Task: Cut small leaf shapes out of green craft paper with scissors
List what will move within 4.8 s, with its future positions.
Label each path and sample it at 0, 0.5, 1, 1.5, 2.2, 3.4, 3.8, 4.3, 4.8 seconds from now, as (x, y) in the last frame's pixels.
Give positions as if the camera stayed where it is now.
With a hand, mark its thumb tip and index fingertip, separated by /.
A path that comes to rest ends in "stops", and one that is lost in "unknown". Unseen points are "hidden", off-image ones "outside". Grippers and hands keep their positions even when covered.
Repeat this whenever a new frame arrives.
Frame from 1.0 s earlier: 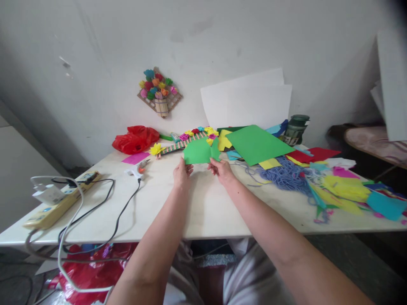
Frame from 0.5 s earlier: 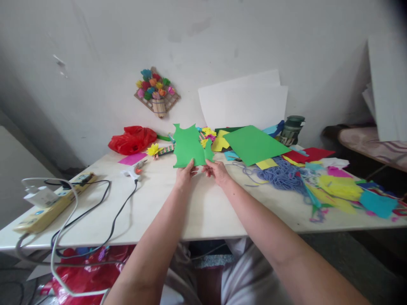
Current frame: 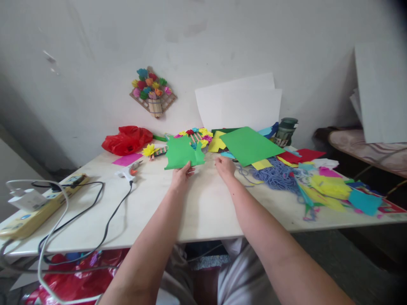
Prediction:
green paper scrap with jagged edges: (183, 152) (184, 155) (184, 156) (183, 156) (181, 154) (172, 154) (166, 151) (168, 156) (177, 152)
black-handled scissors: hidden hidden hidden (220, 168) (221, 165) (213, 165) (205, 174) (209, 165) (208, 159)
left hand: (192, 162)/(191, 164) (192, 162)/(191, 164) (191, 163)/(191, 164) (191, 163)/(191, 164) (189, 162)/(189, 163) (182, 159)/(183, 159) (178, 158)/(179, 158) (178, 159)/(178, 159) (186, 160)/(186, 160)
right hand: (216, 157)/(214, 163) (226, 165)/(229, 164) (226, 165)/(230, 164) (220, 163)/(217, 160) (226, 170)/(225, 165) (217, 172)/(216, 168) (214, 176)/(212, 172) (210, 172)/(207, 169) (202, 160)/(204, 162)

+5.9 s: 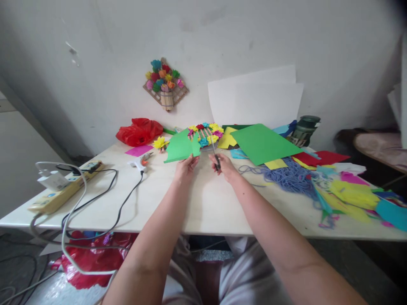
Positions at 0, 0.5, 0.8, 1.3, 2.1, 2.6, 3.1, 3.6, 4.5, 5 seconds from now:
black-handled scissors: (216, 158) (208, 164) (208, 164) (207, 163) (207, 162) (207, 162) (207, 162) (207, 164) stops
left hand: (193, 155)/(194, 155) (187, 155)/(187, 153) (191, 155)/(191, 154) (194, 156)/(194, 154) (195, 155)/(196, 154) (195, 156)/(195, 154) (194, 156)/(195, 154) (192, 155)/(193, 155) (184, 152)/(185, 152) (184, 153)/(186, 152)
right hand: (209, 156)/(212, 157) (206, 169)/(205, 169) (205, 170)/(203, 169) (203, 167)/(204, 168) (204, 167)/(205, 168) (203, 166)/(206, 170) (203, 167)/(205, 170) (203, 170)/(205, 171) (205, 170)/(209, 174) (205, 171)/(209, 175)

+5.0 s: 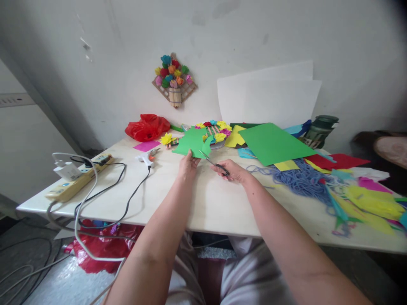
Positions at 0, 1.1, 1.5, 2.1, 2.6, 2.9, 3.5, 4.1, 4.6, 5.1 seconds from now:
green paper scrap with jagged edges: (192, 142) (199, 144) (202, 145) (200, 145) (201, 142) (201, 142) (202, 143) (205, 146) stops

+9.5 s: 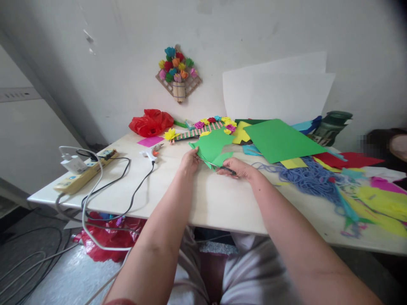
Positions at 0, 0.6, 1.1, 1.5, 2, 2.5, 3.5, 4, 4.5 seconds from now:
green paper scrap with jagged edges: (212, 146) (208, 140) (196, 132) (196, 132) (206, 136) (217, 145) stops
black-handled scissors: (218, 167) (220, 168) (229, 160) (226, 156) (240, 163) stops
small green paper leaf: hidden (205, 173) (205, 173) (205, 173) (204, 172) (212, 158) stops
left hand: (199, 148)/(198, 147) (195, 145)/(196, 146) (185, 143)/(187, 142) (185, 142)/(186, 142) (195, 142)/(196, 145) (209, 147)/(209, 158) (215, 153)/(212, 156) (214, 152)/(208, 157) (213, 150)/(208, 155)
right hand: (217, 174)/(223, 175) (215, 176)/(217, 174) (226, 167)/(229, 165) (221, 164)/(219, 164) (208, 171)/(207, 173) (218, 158)/(216, 159) (215, 155)/(218, 161) (212, 157)/(216, 161) (212, 157)/(216, 161)

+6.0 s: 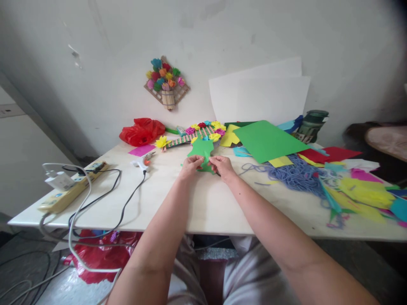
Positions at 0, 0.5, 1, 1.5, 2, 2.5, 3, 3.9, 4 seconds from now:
green paper scrap with jagged edges: (202, 151) (202, 151) (202, 151) (202, 151) (202, 151) (202, 151) (202, 151) (199, 160) (199, 157)
small green paper leaf: (206, 160) (207, 160) (207, 159) (208, 158) (180, 153) (174, 162) (174, 162) (173, 162) hidden
left hand: (205, 159)/(203, 160) (207, 158)/(204, 162) (206, 159)/(204, 161) (206, 159)/(204, 160) (179, 157)/(180, 158) (171, 165)/(171, 164) (184, 157)/(180, 157) (191, 162)/(185, 151) (191, 158)/(184, 148)
right hand: (209, 158)/(209, 162) (209, 157)/(211, 161) (209, 158)/(211, 161) (210, 156)/(211, 160) (216, 153)/(216, 156) (216, 155)/(217, 158) (220, 160)/(216, 156) (211, 165)/(211, 159) (210, 164)/(211, 161)

